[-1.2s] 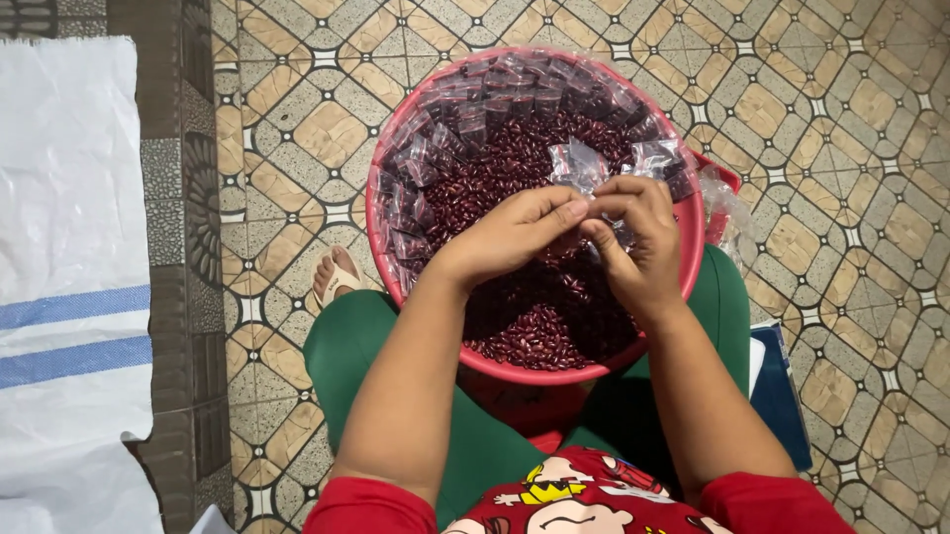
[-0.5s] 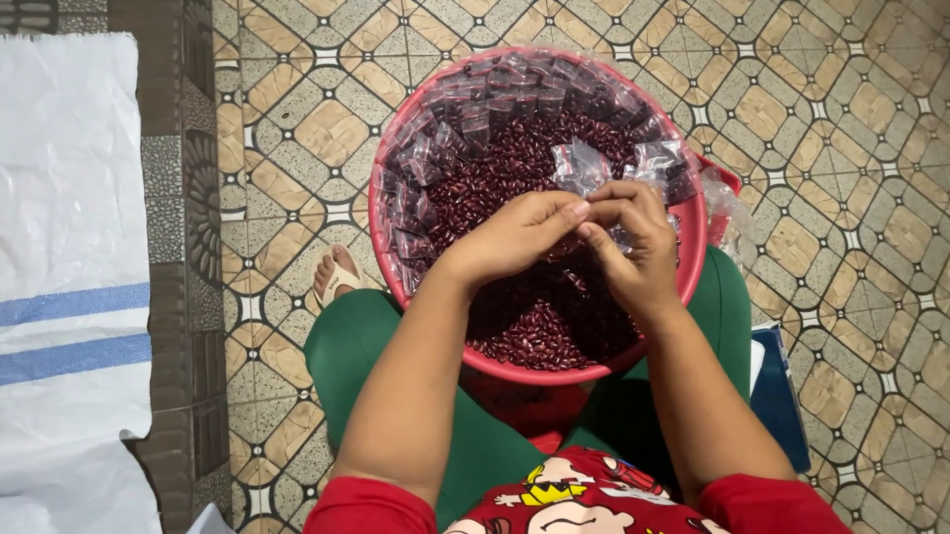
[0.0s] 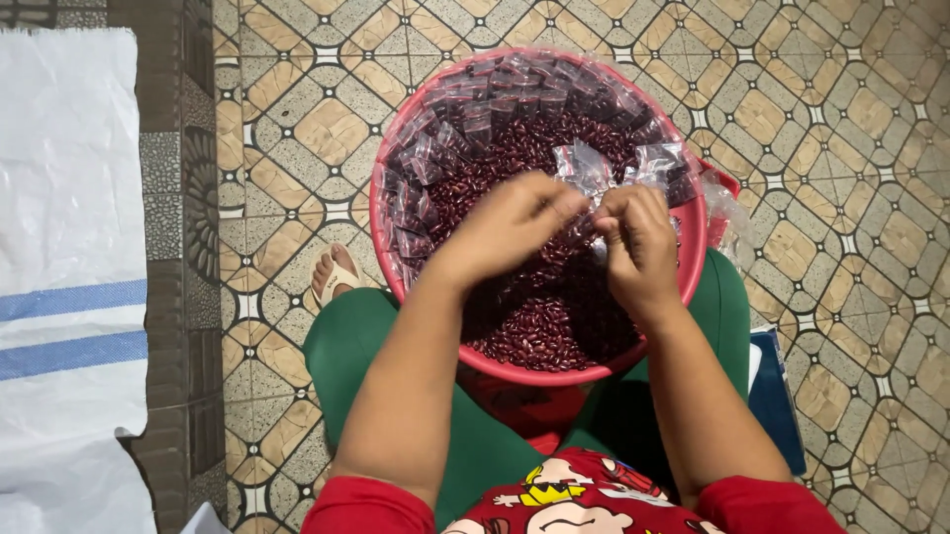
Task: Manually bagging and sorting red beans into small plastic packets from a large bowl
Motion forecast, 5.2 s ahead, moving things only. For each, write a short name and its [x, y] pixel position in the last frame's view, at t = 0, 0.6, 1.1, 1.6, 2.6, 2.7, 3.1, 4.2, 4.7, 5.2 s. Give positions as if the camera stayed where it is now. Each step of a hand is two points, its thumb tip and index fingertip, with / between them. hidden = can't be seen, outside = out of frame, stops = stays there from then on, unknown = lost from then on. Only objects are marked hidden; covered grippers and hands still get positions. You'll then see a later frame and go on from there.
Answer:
small plastic packet filled with red beans: [585, 231] [513, 145] [492, 133] [498, 125] hidden hidden hidden hidden hidden hidden
left hand: [572, 199]/[571, 209] [412, 103]/[418, 96] [404, 94]/[417, 94] [433, 99]/[443, 98] [581, 218]/[571, 219] [578, 209]/[571, 209] [563, 183]/[561, 181] [601, 218]/[592, 227] [589, 229]/[588, 225] [581, 225]/[582, 220]
right hand: [594, 216]/[595, 222] [526, 139]/[524, 141] [504, 109]/[507, 125] [504, 114]/[511, 107] [603, 178]/[611, 161] [584, 194]/[595, 170] [584, 212]/[590, 162] [590, 211]/[585, 192] [587, 217]/[585, 202] [592, 217]/[591, 214]

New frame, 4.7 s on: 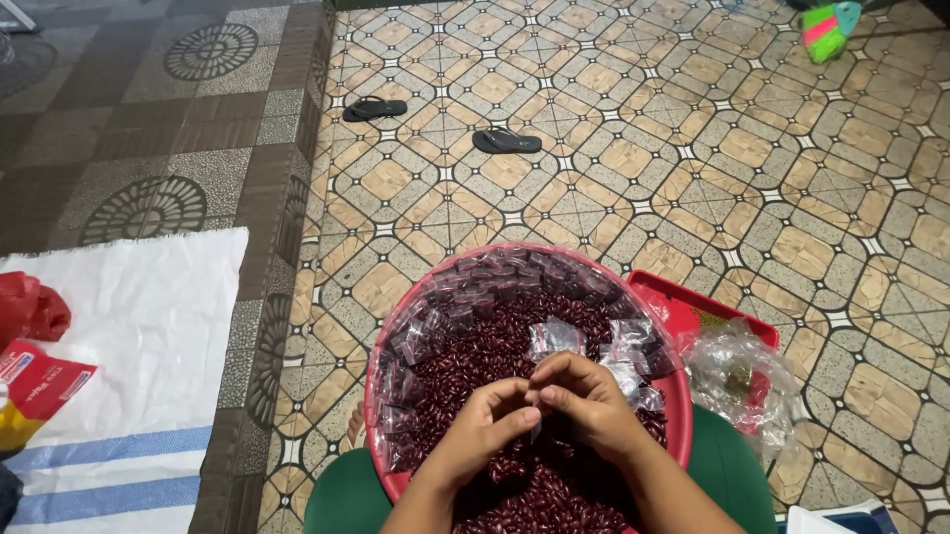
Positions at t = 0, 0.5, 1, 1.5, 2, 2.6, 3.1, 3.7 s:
small clear plastic packet: [534, 415] [529, 411] [533, 410] [486, 382] [484, 368] [496, 383] [509, 437] [505, 438]
handful of red beans: hidden hidden hidden hidden hidden [569, 394] [569, 393] [557, 413]
left hand: [536, 415]/[544, 405] [530, 409]/[537, 400] [537, 413]/[544, 401] [479, 374]/[490, 361] [479, 365]/[483, 345] [498, 394]/[487, 365] [515, 453]/[506, 418] [503, 452]/[496, 420]
right hand: [541, 397]/[537, 382] [539, 402]/[538, 398] [538, 413]/[541, 413] [487, 434]/[508, 407] [500, 418]/[506, 431] [563, 351]/[561, 376] [581, 331]/[582, 372] [574, 347]/[578, 391]

